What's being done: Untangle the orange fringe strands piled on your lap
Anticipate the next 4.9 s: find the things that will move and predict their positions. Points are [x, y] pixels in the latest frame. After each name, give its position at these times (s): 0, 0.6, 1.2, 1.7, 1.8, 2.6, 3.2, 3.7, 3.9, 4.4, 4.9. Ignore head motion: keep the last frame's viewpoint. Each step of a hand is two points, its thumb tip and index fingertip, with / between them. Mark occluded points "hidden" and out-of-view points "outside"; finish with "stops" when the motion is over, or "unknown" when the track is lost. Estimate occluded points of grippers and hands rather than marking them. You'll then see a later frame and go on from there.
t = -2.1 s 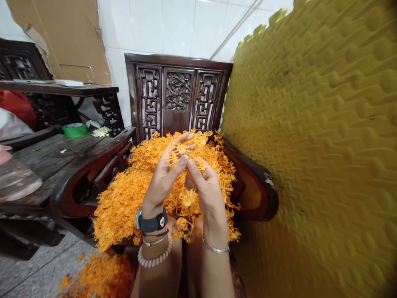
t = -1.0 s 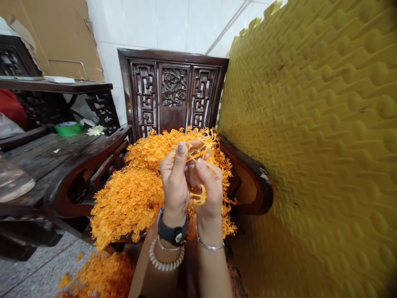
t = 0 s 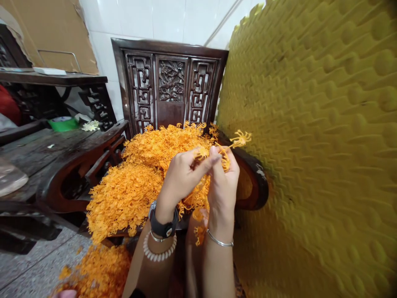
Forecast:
orange branching fringe strand: [214, 161] [227, 173] [223, 163] [203, 170] [200, 165] [189, 156] [187, 167] [195, 189] [196, 189] [192, 180] [190, 168]
left hand: [215, 160]/[201, 172] [174, 136]/[182, 135] [222, 167]/[217, 167] [196, 146]/[192, 166] [189, 143]/[188, 166] [180, 150]/[181, 145] [179, 138]/[182, 148] [200, 158]/[188, 171] [201, 165]/[190, 176] [189, 141]/[189, 160] [163, 139]/[177, 135]
right hand: [212, 150]/[213, 152] [259, 155]/[255, 163] [244, 153]/[240, 156] [199, 156]/[208, 175] [194, 157]/[205, 176] [190, 152]/[188, 148] [183, 161]/[182, 157] [194, 178]/[205, 196] [202, 176]/[211, 187] [197, 160]/[202, 179] [208, 151]/[208, 175]

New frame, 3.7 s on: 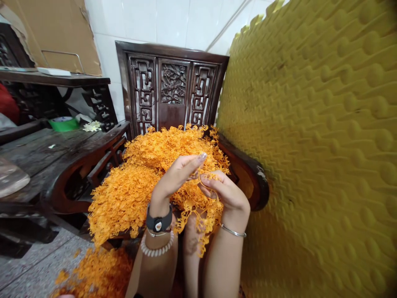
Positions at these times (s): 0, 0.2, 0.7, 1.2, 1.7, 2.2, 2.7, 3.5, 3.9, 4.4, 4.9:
orange branching fringe strand: [202, 190] [203, 190] [198, 181] [196, 169] [206, 177] [208, 159] [211, 163] [205, 192] [194, 201] [200, 173] [198, 169]
left hand: [207, 160]/[194, 173] [208, 167]/[197, 178] [195, 144]/[195, 161] [169, 141]/[183, 138] [195, 151]/[195, 170] [208, 161]/[207, 165] [201, 142]/[205, 162] [207, 157]/[209, 162] [191, 147]/[186, 163] [202, 146]/[195, 165] [190, 142]/[187, 157]
right hand: [201, 179]/[211, 196] [208, 178]/[216, 188] [203, 162]/[208, 180] [214, 153]/[213, 176] [212, 149]/[208, 150] [203, 152]/[204, 167] [227, 148]/[203, 160] [219, 150]/[225, 179] [198, 154]/[191, 176] [208, 150]/[209, 172] [216, 149]/[209, 170]

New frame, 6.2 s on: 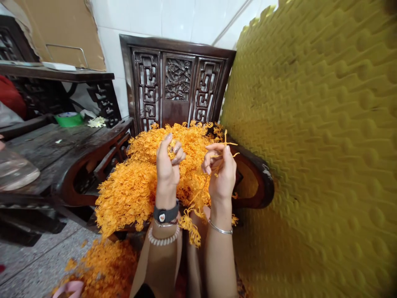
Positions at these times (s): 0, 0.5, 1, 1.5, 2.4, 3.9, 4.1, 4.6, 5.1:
orange branching fringe strand: [211, 174] [193, 176] [191, 173] [203, 168] [194, 175] [198, 164] [203, 164] [209, 156] [231, 172]
left hand: [173, 134]/[170, 146] [109, 156]/[117, 159] [135, 163]/[134, 165] [137, 165]/[128, 158] [184, 153]/[181, 163] [197, 147]/[195, 161] [207, 157]/[202, 170] [197, 140]/[197, 162] [169, 140]/[181, 151]
right hand: [227, 146]/[209, 149] [210, 142]/[196, 149] [206, 142]/[193, 147] [224, 144]/[213, 137] [224, 145]/[198, 148] [200, 148]/[200, 162] [206, 147]/[203, 161] [216, 147]/[210, 167] [264, 150]/[244, 168]

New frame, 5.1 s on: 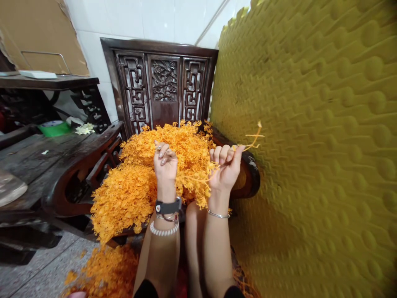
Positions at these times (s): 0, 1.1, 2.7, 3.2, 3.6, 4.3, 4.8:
orange branching fringe strand: [217, 167] [199, 161] [210, 150] [224, 151] [216, 149] [205, 144] [206, 146]
left hand: [158, 142]/[170, 152] [195, 149]/[192, 163] [177, 147]/[191, 157] [163, 139]/[169, 137] [206, 158]/[200, 168] [196, 148]/[196, 158] [198, 143]/[197, 157]
right hand: [244, 145]/[229, 163] [205, 152]/[204, 162] [220, 147]/[209, 156] [225, 146]/[220, 157] [213, 146]/[206, 149] [198, 149]/[198, 157] [208, 147]/[208, 161]

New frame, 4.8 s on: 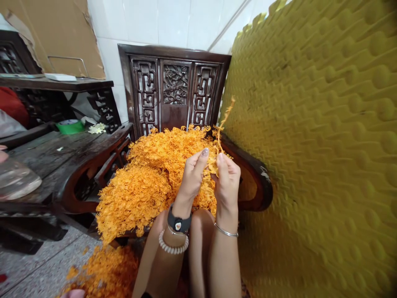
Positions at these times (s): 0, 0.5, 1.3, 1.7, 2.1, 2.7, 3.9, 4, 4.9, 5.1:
orange branching fringe strand: [216, 154] [229, 159] [227, 162] [230, 166] [287, 198] [219, 157] [245, 171] [236, 169] [219, 168] [220, 165]
left hand: [208, 151]/[206, 164] [200, 154]/[206, 157] [194, 149]/[195, 165] [192, 156]/[196, 166] [132, 158]/[141, 169] [210, 157]/[206, 172] [171, 149]/[172, 166] [158, 146]/[165, 165] [207, 165]/[209, 171] [200, 161]/[195, 172]
right hand: [219, 155]/[217, 169] [236, 154]/[229, 166] [228, 154]/[224, 165] [237, 156]/[236, 167] [321, 183]/[307, 193] [205, 159]/[204, 166] [241, 156]/[220, 146] [236, 153]/[215, 143] [221, 152]/[193, 153] [229, 158]/[201, 170]

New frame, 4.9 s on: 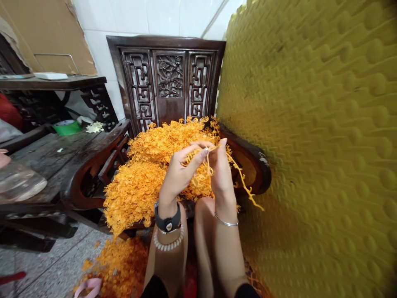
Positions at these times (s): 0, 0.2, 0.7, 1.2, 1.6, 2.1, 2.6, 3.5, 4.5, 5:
orange branching fringe strand: [220, 155] [221, 151] [225, 157] [236, 150] [225, 163] [221, 165] [258, 155] [245, 154] [247, 169] [244, 163]
left hand: [209, 152]/[211, 158] [202, 149]/[197, 161] [179, 143]/[186, 157] [167, 136]/[174, 129] [189, 146]/[203, 161] [215, 158]/[215, 174] [207, 142]/[209, 163] [229, 151]/[223, 163] [146, 143]/[150, 139] [132, 164]/[131, 163]
right hand: [222, 139]/[194, 143] [229, 144]/[203, 158] [224, 143]/[217, 156] [234, 141]/[225, 151] [221, 144]/[222, 160] [216, 146]/[215, 160] [265, 143]/[253, 153] [243, 141]/[234, 155] [215, 147]/[206, 162] [219, 142]/[211, 152]

